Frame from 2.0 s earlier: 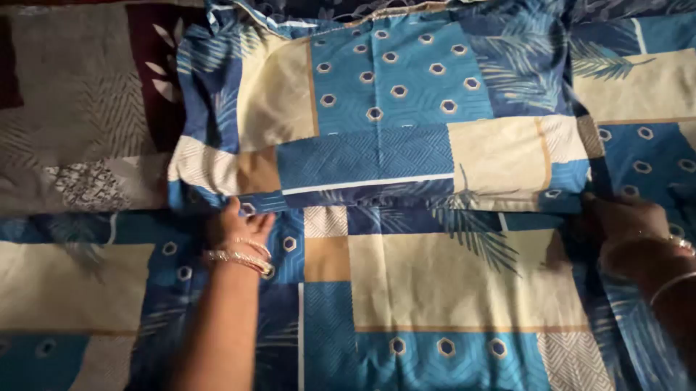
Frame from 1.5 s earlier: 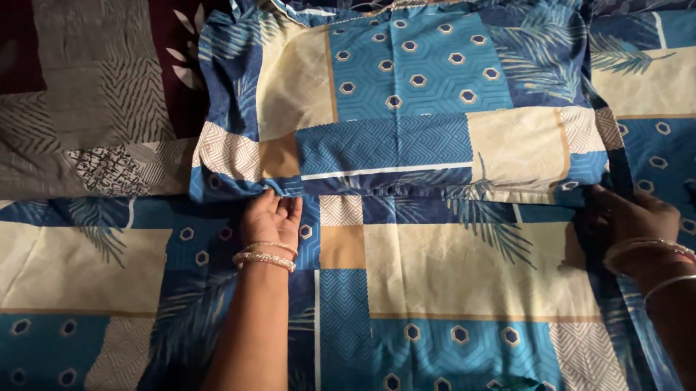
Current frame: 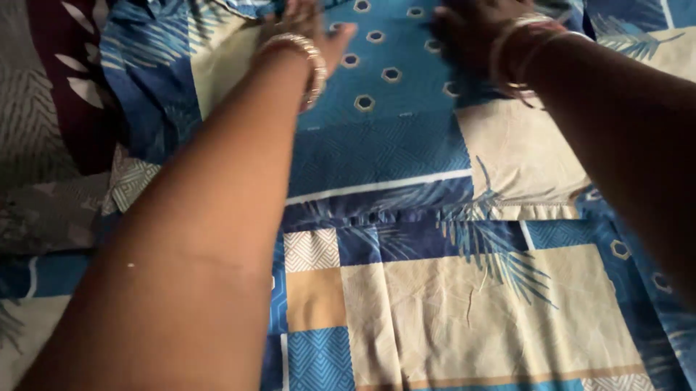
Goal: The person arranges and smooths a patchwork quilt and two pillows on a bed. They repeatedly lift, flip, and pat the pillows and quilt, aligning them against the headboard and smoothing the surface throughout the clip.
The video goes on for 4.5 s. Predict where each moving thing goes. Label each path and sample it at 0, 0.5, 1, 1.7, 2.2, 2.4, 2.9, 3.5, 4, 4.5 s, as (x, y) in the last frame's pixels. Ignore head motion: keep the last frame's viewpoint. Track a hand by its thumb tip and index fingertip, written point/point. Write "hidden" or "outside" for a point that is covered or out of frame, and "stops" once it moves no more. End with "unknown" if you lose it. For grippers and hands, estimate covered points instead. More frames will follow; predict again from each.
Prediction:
blue patchwork pillow: (370, 103) (388, 109) (380, 124) (383, 115) (398, 126) (391, 133) (379, 129) (397, 126) (389, 121) (394, 118)
left hand: (350, 24)/outside (416, 84)/(372, 48) (314, 155)/(258, 127) (332, 163)/(274, 123) (334, 68)/(287, 33) (275, 110)/(232, 90) (340, 192)/(293, 157) (346, 195)/(291, 158) stops
right hand: (437, 15)/(447, 10) (446, 89)/(467, 35) (515, 132)/(571, 85) (515, 127)/(584, 75) (485, 48)/outside (523, 64)/(576, 28) (367, 183)/(399, 109) (337, 180)/(373, 93) (481, 86)/(538, 30) (405, 49)/(424, 2)

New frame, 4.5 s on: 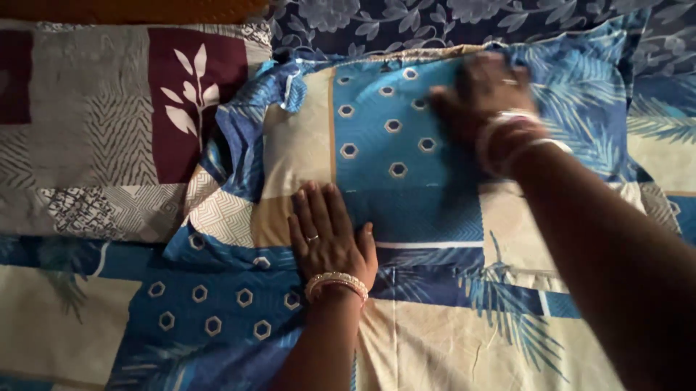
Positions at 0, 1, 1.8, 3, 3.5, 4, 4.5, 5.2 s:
blue patchwork pillow: (419, 161) (411, 166) (408, 167) (410, 170) (405, 176) (404, 170) (407, 175) (397, 173)
left hand: (366, 223)/(324, 184) (361, 226)/(320, 187) (362, 226)/(323, 188) (310, 273)/(315, 269) (324, 288)/(327, 278) (338, 269)/(333, 263) (413, 294)/(421, 275) (333, 278)/(332, 276)
right hand: (435, 102)/(456, 65) (617, 184)/(629, 192) (637, 227)/(648, 248) (538, 313)/(539, 294) (517, 318)/(520, 284) (529, 304)/(522, 285) (521, 315)/(520, 284) (597, 314)/(588, 299)

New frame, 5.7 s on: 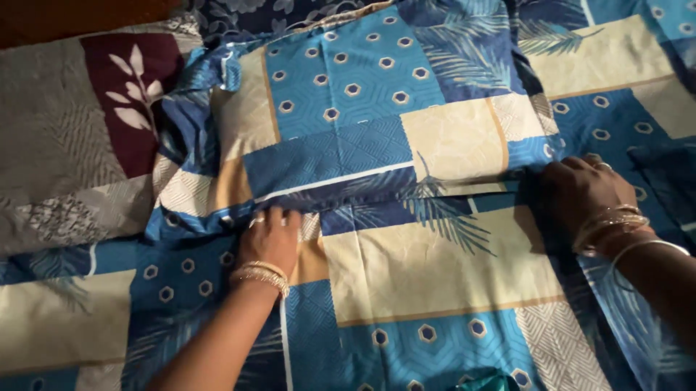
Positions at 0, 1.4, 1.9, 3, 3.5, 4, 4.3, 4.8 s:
blue patchwork pillow: (350, 113) (365, 114) (368, 104) stops
left hand: (297, 227)/(295, 222) (434, 141)/(414, 89) (475, 178)/(433, 139) (438, 182)/(397, 152) (448, 164)/(408, 135) (512, 167)/(466, 122) (605, 210)/(562, 169) outside
right hand: (545, 192)/(546, 179) (488, 162)/(507, 98) outside (638, 194)/(656, 185) (657, 163)/(670, 163) outside outside outside

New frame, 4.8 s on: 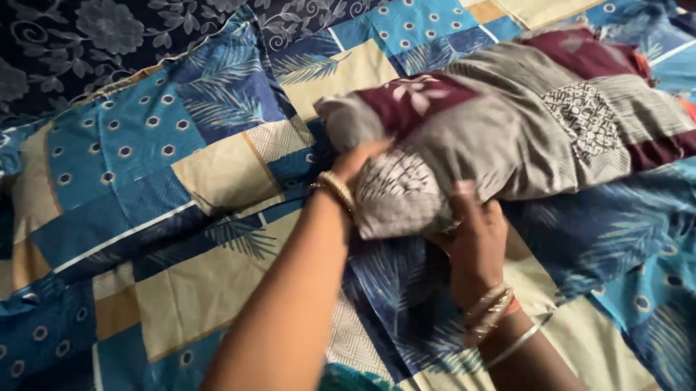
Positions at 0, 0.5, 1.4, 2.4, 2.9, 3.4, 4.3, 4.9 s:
grey and maroon leaf-print pillow: (506, 125) (349, 214) (361, 211) (311, 179) (332, 193) (309, 186) (259, 152) (242, 170)
left hand: (387, 124)/(400, 146) (222, 244)/(222, 249) (240, 270)/(212, 267) (266, 192)/(245, 160) unknown
right hand: (459, 184)/(465, 164) (495, 201)/(509, 197) (489, 199)/(495, 215) (439, 261)/(447, 253) (410, 256)/(413, 242) (393, 222)/(417, 204) (345, 234)/(373, 172) (322, 256)/(341, 209)

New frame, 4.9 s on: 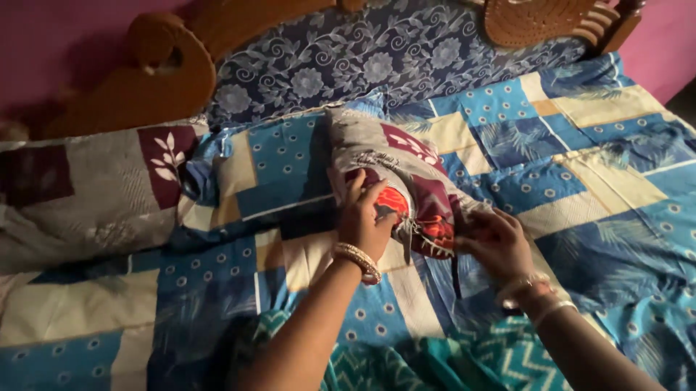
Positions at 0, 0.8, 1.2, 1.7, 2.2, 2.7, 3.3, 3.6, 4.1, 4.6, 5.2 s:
grey and maroon leaf-print pillow: (397, 179) (378, 140) (386, 144) (419, 178) (407, 199) (401, 209) (396, 208) (392, 206) (395, 210) (404, 211) (404, 215)
left hand: (396, 218)/(383, 178) (356, 154)/(353, 145) (362, 154)/(356, 150) (397, 170)/(386, 162) (396, 225)/(389, 214) (373, 278)/(383, 263) (376, 279)/(381, 274) (378, 274)/(377, 270) (351, 271)/(331, 260) (358, 281)/(359, 275) (373, 251)/(375, 247)
right hand: (459, 242)/(476, 214) (453, 193)/(449, 174) (452, 191)/(450, 178) (493, 228)/(496, 208) (479, 268)/(481, 255) (456, 278)/(459, 268) (459, 290)/(454, 279) (457, 287)/(454, 274) (460, 294)/(460, 281) (411, 292)/(412, 269) (389, 291)/(389, 275)

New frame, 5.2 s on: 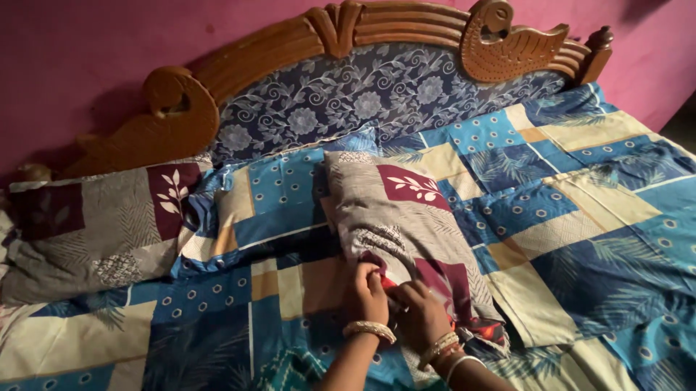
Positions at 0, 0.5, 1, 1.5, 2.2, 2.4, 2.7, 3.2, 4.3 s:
grey and maroon leaf-print pillow: (405, 237) (408, 234) (401, 239) (410, 241) (409, 241) (410, 248) (407, 241) (415, 272) (474, 267)
left hand: (376, 274)/(378, 270) (399, 276)/(400, 273) (378, 318)/(382, 291) (466, 359)/(475, 302) (478, 323)/(476, 292) (475, 305)/(471, 275) (488, 255)/(484, 245) (492, 327)/(473, 284) (451, 236)/(455, 220)
right hand: (392, 312)/(392, 296) (398, 262)/(408, 261) (434, 338)/(438, 309) (488, 341)/(501, 312) (487, 293)/(490, 287) (487, 282)/(490, 275) (508, 261)/(514, 258) (522, 279)/(524, 275) (502, 194)/(534, 199)

